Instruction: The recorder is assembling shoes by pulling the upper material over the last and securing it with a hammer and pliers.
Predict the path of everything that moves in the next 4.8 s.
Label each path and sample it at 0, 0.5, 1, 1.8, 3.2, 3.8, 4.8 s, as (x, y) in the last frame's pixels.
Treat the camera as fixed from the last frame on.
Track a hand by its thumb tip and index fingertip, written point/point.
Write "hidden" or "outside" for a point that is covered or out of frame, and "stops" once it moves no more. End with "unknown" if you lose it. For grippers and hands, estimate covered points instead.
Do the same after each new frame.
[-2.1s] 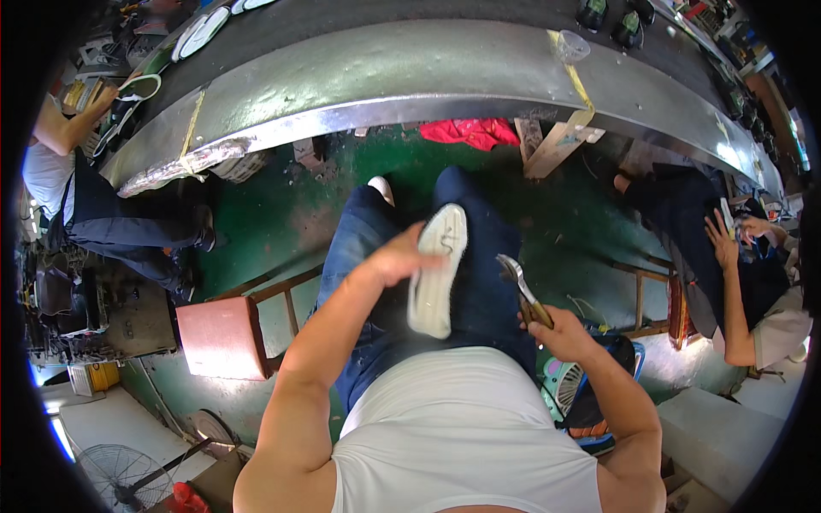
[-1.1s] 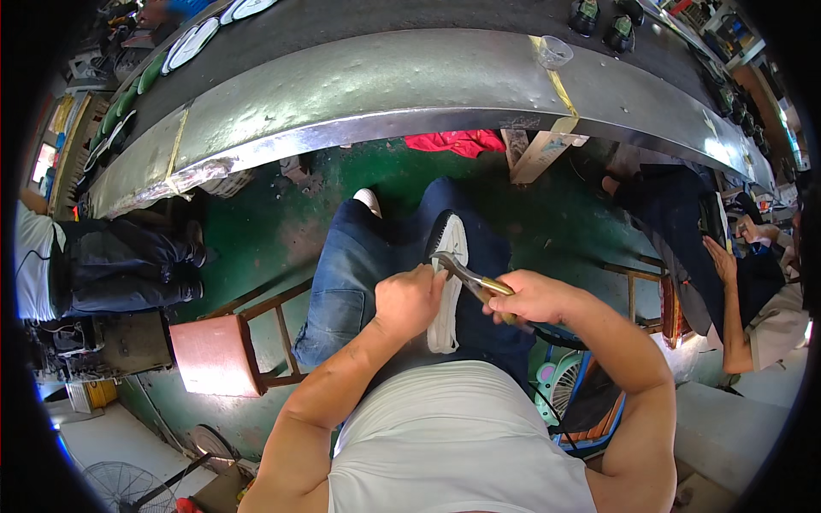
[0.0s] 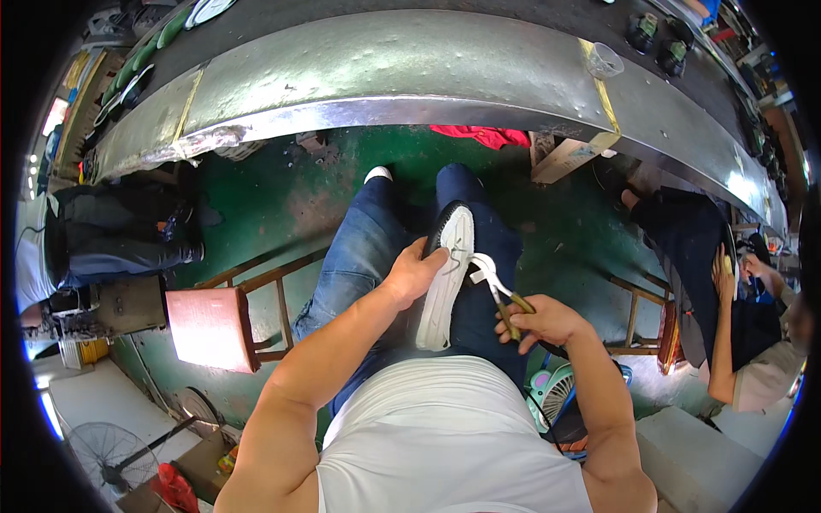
metal lasting pliers with hammer head: (496, 290) (488, 262) (464, 314) (488, 331) (494, 271) hidden (485, 255)
black shoe on green last, white insole: (445, 276) (444, 281) (445, 281) (458, 279) outside outside outside
left hand: (447, 250)/(445, 246) (457, 261)/(454, 253) (452, 259)/(454, 254) (446, 320)/(425, 272) outside outside outside
right hand: (507, 313)/(498, 314) (497, 289)/(502, 296) (493, 333)/(490, 310) (507, 354)/(504, 357) (509, 282)/(492, 298) (497, 247)/(481, 270) (500, 264)/(478, 286)

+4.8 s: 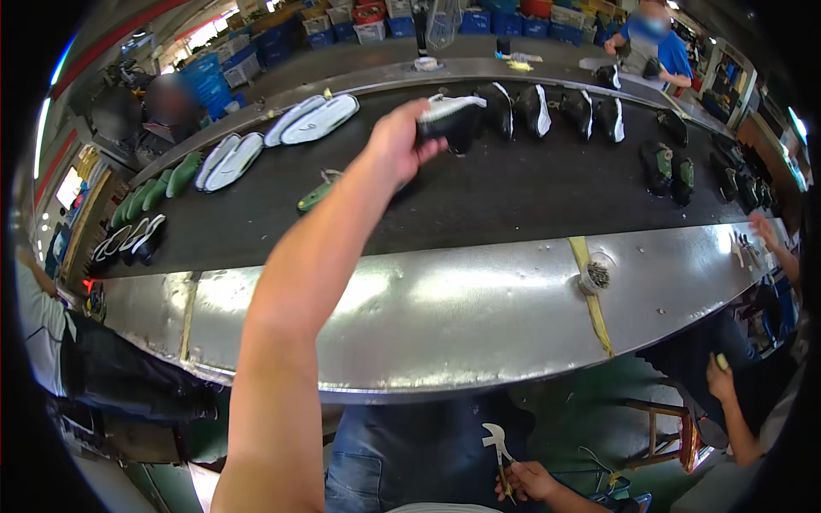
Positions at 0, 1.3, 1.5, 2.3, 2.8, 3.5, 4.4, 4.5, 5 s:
metal lasting pliers with hammer head: (502, 455) (509, 470) (489, 479) outside (448, 497) outside (487, 472) (496, 471) (523, 505)
black shoe on green last, white insole: (449, 119) outside outside outside outside outside (452, 494) (458, 493) (486, 487)
left hand: (423, 108)/(433, 117) outside outside/(433, 512) (404, 505)/(393, 467) (404, 494)/(400, 466) outside/(418, 511) (429, 497)/(437, 484) (436, 500)/(449, 482) outside/(465, 472)
right hand: (515, 462)/(497, 480) (508, 503)/(511, 485) (494, 511)/(497, 491) outside outside/(455, 512) outside (463, 498)/(481, 483) (473, 501)/(487, 485) outside/(531, 504)

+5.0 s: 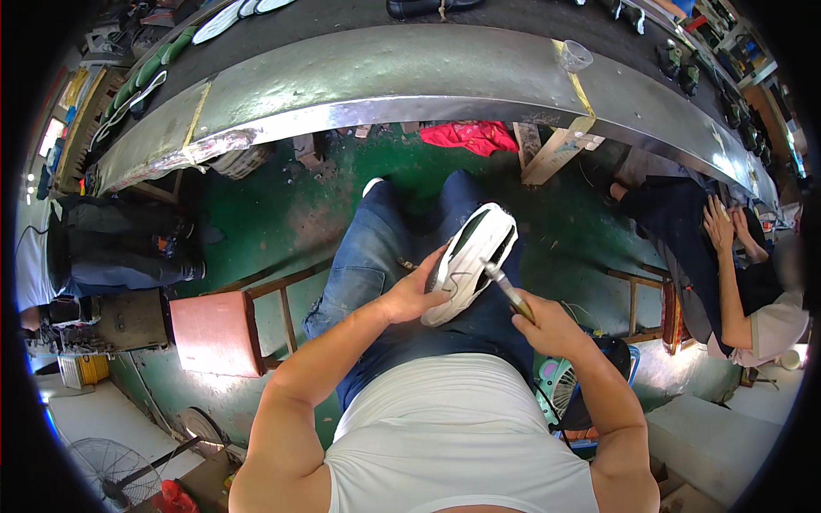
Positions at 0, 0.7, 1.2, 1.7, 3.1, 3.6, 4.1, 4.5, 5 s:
metal lasting pliers with hammer head: (509, 292) (482, 260) (493, 256) (486, 242) (482, 270) (474, 267) (483, 271) (516, 270) (496, 240)
black shoe on green last, white insole: (470, 264) (462, 260) (457, 259) (461, 261) (457, 262) (450, 263) (457, 264) stops
left hand: (448, 300)/(448, 248) (441, 253)/(443, 235) (448, 262)/(457, 230) (443, 278)/(438, 250) (444, 255)/(433, 264) (444, 232)/(450, 228) (466, 239)/(457, 226) (469, 238)/(456, 226) (472, 246)/(450, 231)
right hand: (516, 315)/(518, 295) (498, 291)/(502, 268) (506, 280)/(509, 277) (497, 259)/(501, 258) (493, 300)/(493, 298) (477, 289)/(484, 285) (486, 295)/(476, 296) (526, 289)/(513, 291) (504, 260)/(510, 271)

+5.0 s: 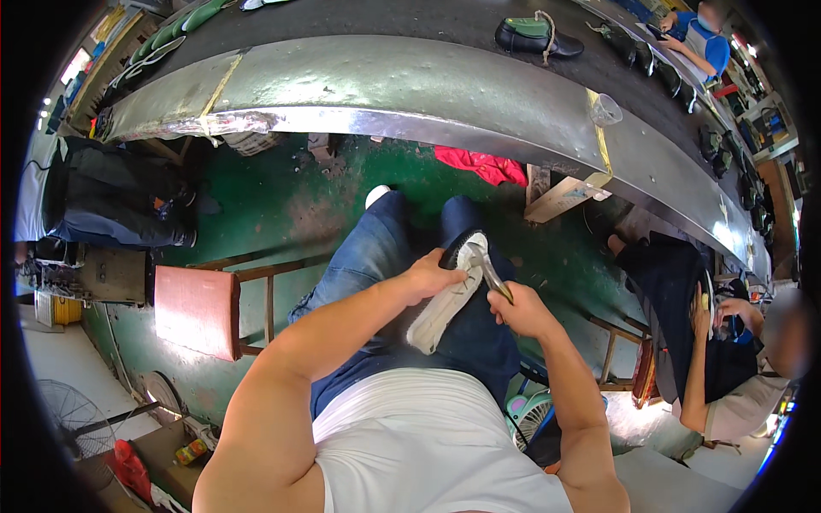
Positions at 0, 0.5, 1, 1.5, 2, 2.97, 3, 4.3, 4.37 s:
metal lasting pliers with hammer head: (490, 273) (458, 316) (467, 333) (477, 339) (492, 313) (494, 269) (493, 264) (478, 264) (474, 273)
black shoe on green last, white insole: (448, 292) (445, 289) (454, 292) (451, 294) (413, 248) (468, 5) stops
left hand: (466, 274)/(446, 255) (467, 270)/(457, 258) (453, 299)/(443, 256) (437, 323)/(423, 276) (389, 270)/(389, 237) (376, 2)/outside (360, 1)/outside (315, 7)/(317, 16) (304, 17)/(308, 28)
right hand: (494, 294)/(498, 305) (475, 342)/(478, 319) (484, 356)/(489, 346) (490, 361)/(491, 355) (493, 329)/(485, 338) (504, 275)/(487, 294) (504, 270)/(487, 289) (482, 269)/(468, 286) (480, 278)/(465, 297)

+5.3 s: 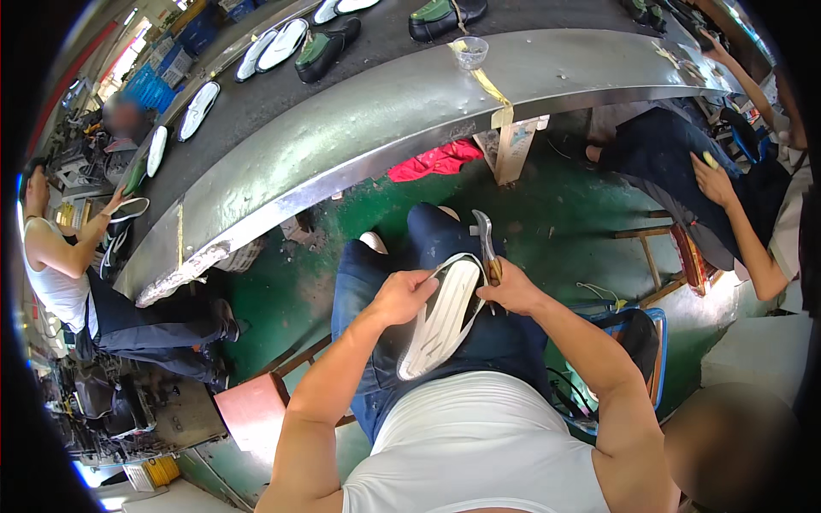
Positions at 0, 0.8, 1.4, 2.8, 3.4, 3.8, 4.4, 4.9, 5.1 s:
metal lasting pliers with hammer head: (489, 248) (397, 319) (381, 310) (462, 273) (454, 318) (445, 287) (446, 265) (472, 289) (503, 287)
black shoe on green last, white insole: (440, 317) (369, 335) (366, 333) (429, 303) (439, 301) (434, 295) (433, 297) (428, 300) (397, 284)
left hand: (436, 285)/(435, 269) (347, 309)/(336, 276) (331, 308)/(325, 282) (411, 326)/(415, 280) (405, 309)/(419, 302) (416, 307)/(407, 289) (438, 315)/(433, 284) (426, 342)/(400, 296) (384, 324)/(368, 262)
right hand: (475, 291)/(482, 274) (416, 352)/(407, 343) (406, 324)/(403, 307) (462, 303)/(460, 289) (487, 331)/(478, 312) (475, 302)/(468, 277) (458, 274)/(472, 271) (485, 312)/(493, 311) (502, 317)/(501, 316)

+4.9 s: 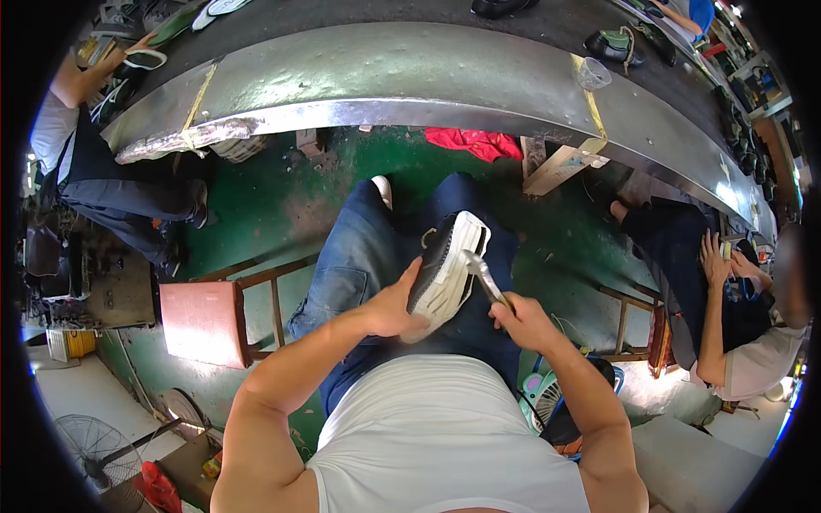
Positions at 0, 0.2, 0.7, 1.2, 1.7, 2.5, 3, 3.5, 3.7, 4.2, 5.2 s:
metal lasting pliers with hammer head: (488, 282) (516, 293) (493, 298) (469, 268) (463, 265) (468, 232) (454, 307) (467, 325) (472, 323) (480, 288) (486, 241)
black shoe on green last, white insole: (445, 274) (440, 248) (443, 262) (444, 264) (438, 263) (439, 268) (441, 269) (446, 273) (447, 274) (432, 270) outside
left hand: (426, 315)/(415, 257) (407, 283)/(424, 213) (433, 266)/(425, 257) (420, 253)/(427, 245) (431, 246)/(425, 226) (439, 252)/(416, 225) (447, 252)/(441, 242) (443, 268)/(426, 237) (437, 296)/(422, 260) (423, 294)/(411, 257) outside
right hand: (493, 309)/(496, 310) (504, 321)/(501, 318) (500, 323)/(499, 307) (483, 295)/(490, 288) (471, 292)/(475, 279) (474, 257)/(479, 265) (481, 330)/(480, 299) (486, 343)/(489, 328) (496, 341)/(494, 328) (487, 314)/(489, 315) (497, 251)/(482, 267)

